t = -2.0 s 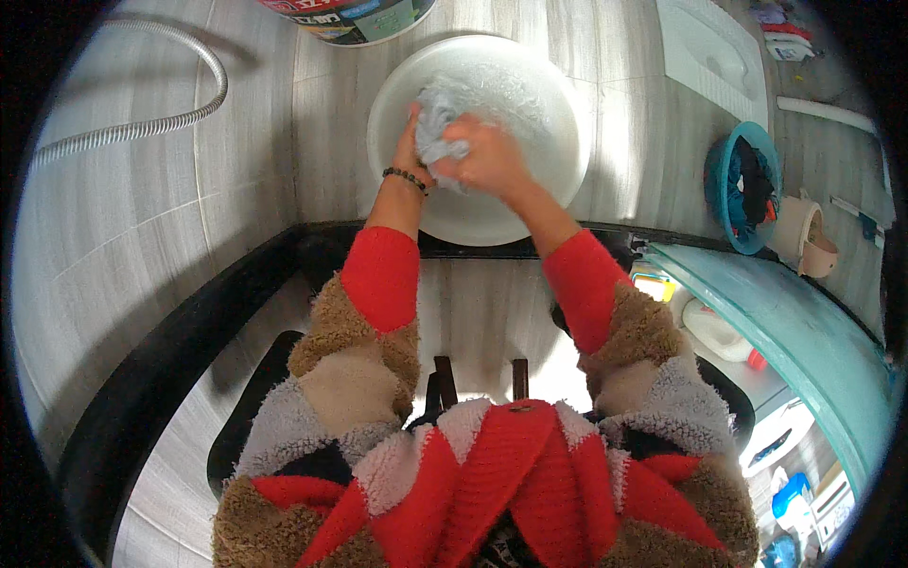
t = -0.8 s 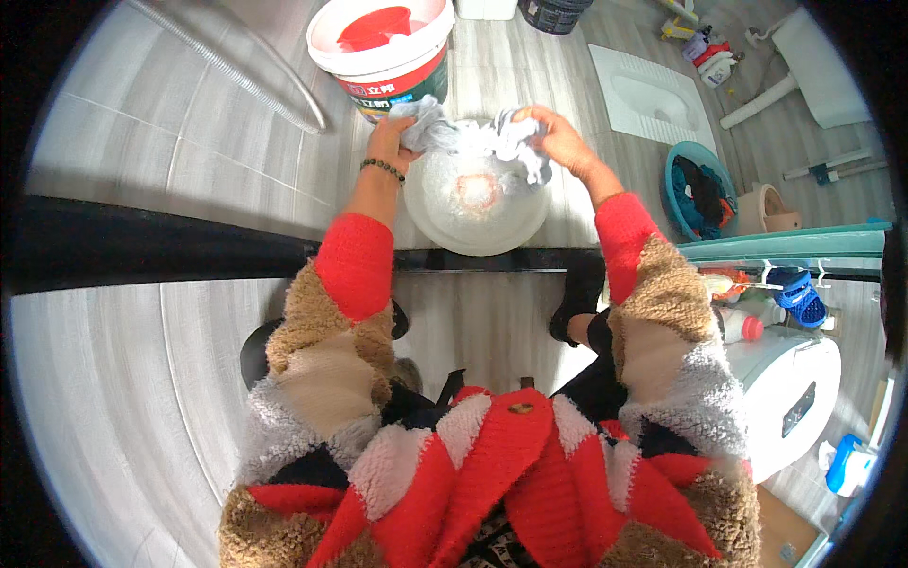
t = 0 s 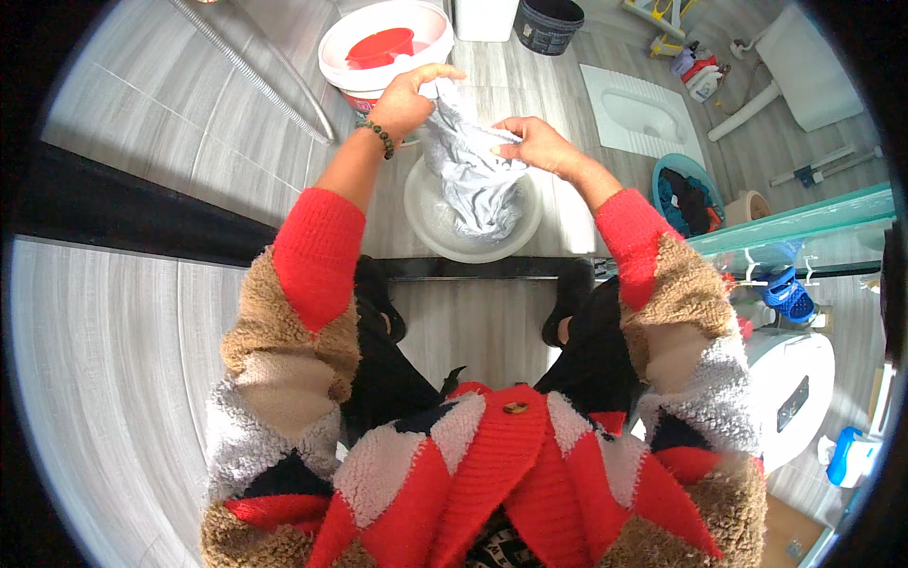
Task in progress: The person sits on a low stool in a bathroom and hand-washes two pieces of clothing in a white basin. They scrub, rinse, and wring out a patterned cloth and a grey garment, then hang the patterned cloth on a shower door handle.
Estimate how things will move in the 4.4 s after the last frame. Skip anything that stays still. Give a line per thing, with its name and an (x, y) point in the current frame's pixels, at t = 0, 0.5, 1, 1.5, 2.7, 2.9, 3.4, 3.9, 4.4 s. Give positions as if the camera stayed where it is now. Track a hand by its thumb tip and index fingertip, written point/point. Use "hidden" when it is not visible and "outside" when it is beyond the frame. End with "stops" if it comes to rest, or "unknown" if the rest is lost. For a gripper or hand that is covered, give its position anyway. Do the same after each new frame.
light grey garment: (472, 168) (466, 156) (459, 109) (473, 112) (475, 205) (480, 196) (475, 164) (467, 121) (470, 184)
left hand: (424, 108)/(459, 79) (401, 112)/(400, 107) outside outside (440, 228)/(437, 232) (429, 181)/(431, 184) unknown
right hand: (499, 138)/(494, 128) (552, 85)/(541, 83) outside unknown

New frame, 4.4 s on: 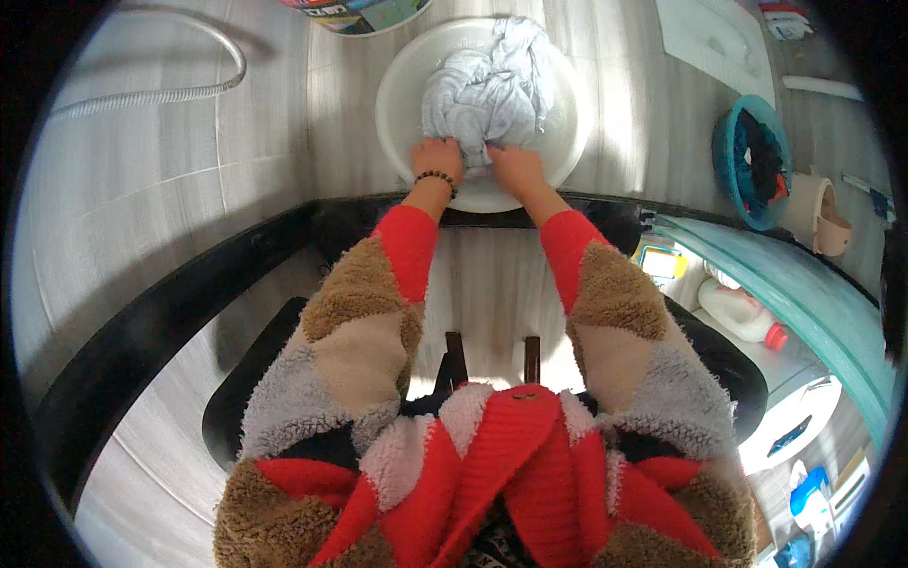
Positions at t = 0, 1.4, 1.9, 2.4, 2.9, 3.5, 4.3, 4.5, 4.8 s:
light grey garment: (487, 97) (487, 107) (499, 62) (479, 32) outside (473, 82) (501, 155) (525, 140) (640, 292)
left hand: (452, 157)/(447, 150) (439, 156)/(443, 146) outside unknown
right hand: (498, 162)/(496, 155) (517, 151)/(518, 150) outside (459, 88)/(541, 4) unknown

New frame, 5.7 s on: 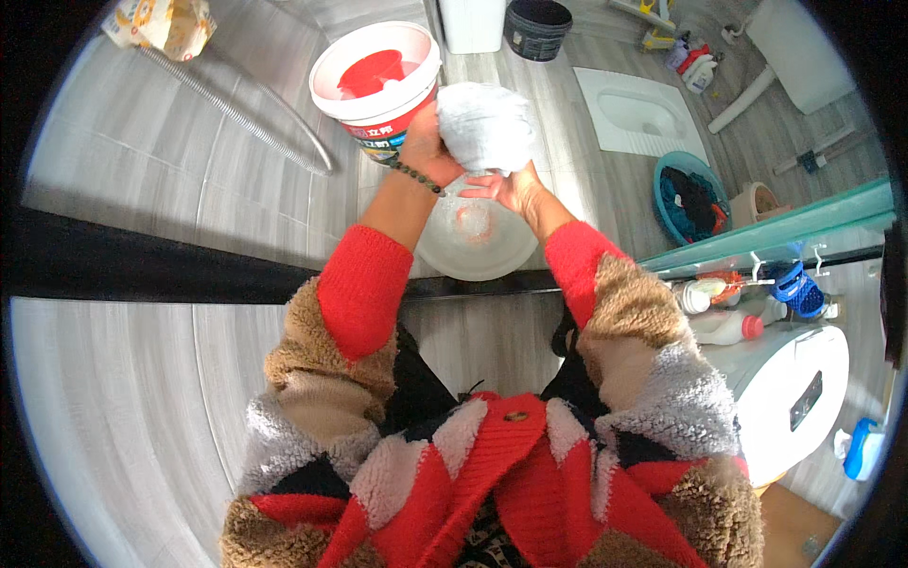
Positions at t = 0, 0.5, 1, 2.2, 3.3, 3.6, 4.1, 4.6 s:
light grey garment: (485, 128) (496, 146) (483, 170) (486, 183) (475, 200) (477, 212) (449, 134) (428, 106)
left hand: (453, 95)/(484, 92) (498, 164)/(459, 137) (484, 190)/(466, 172) (504, 201)/(474, 189) (502, 173)/(503, 177) (497, 190)/(469, 173) (430, 111)/(432, 113) (370, 90)/(365, 71)
right hand: (514, 122)/(477, 138) (502, 94)/(491, 104) (475, 122)/(492, 123) (481, 135)/(494, 130) (461, 131)/(466, 130) (458, 145)/(470, 132) (466, 86)/(476, 86) (477, 77)/(473, 64)

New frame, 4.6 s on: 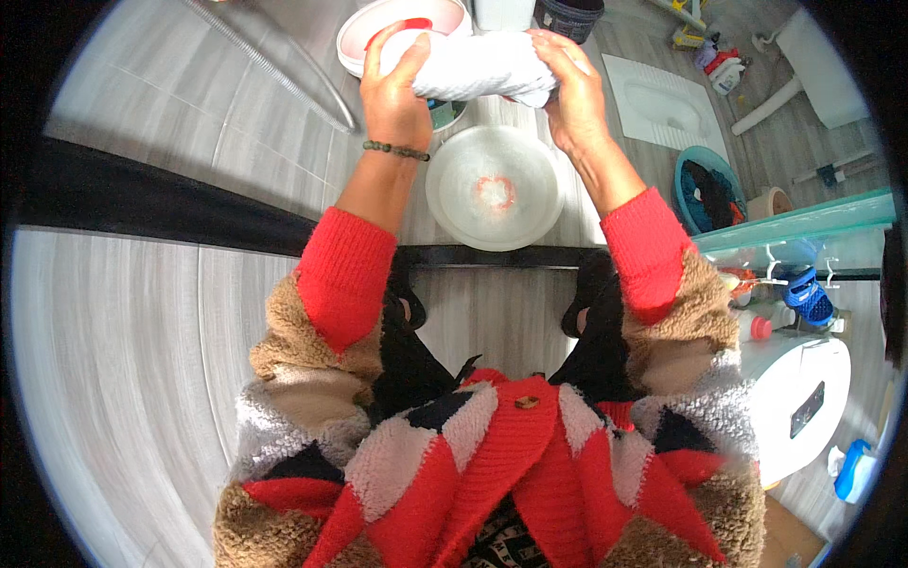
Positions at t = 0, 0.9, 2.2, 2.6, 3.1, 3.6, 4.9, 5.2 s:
light grey garment: (480, 68) (497, 162) (495, 95) (518, 125) (482, 104) (465, 88) (784, 432) (757, 448)
left hand: (422, 43)/(415, 24) (531, 223)/(539, 220) (494, 74)/(478, 38) (517, 128)/(523, 102) (473, 91)/(461, 98) (456, 71)/(465, 63) (459, 147)/(461, 132) (462, 151)/(463, 134)
right hand: (534, 47)/(530, 34) (469, 127)/(473, 137) (524, 66)/(504, 74) (525, 70)/(504, 72) (512, 33)/(512, 31) (524, 28)/(519, 43) (795, 410)/(802, 408) (760, 432)/(786, 448)

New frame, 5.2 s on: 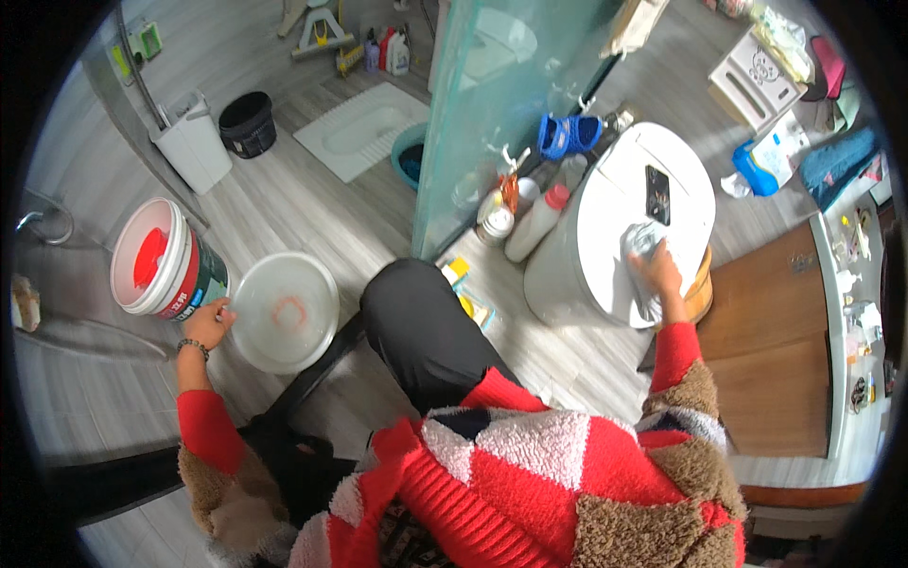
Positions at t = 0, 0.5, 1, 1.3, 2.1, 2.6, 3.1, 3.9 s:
cream textured cloth: hidden outside outside outside (383, 193) (251, 361) (246, 306) (208, 298)
left hand: (231, 315)/(224, 300) (234, 316)/(227, 303) (232, 321)/(224, 310) (235, 321)/(227, 311) (219, 277)/(219, 297) (201, 267)/(203, 262) (202, 260)/(212, 257) (115, 263)/(120, 256)
right hand: (636, 255)/(673, 235) (631, 172)/(635, 165) outside outside (387, 103)/(360, 111) (193, 313)/(203, 309) (215, 246)/(226, 248) (300, 249)/(295, 238)

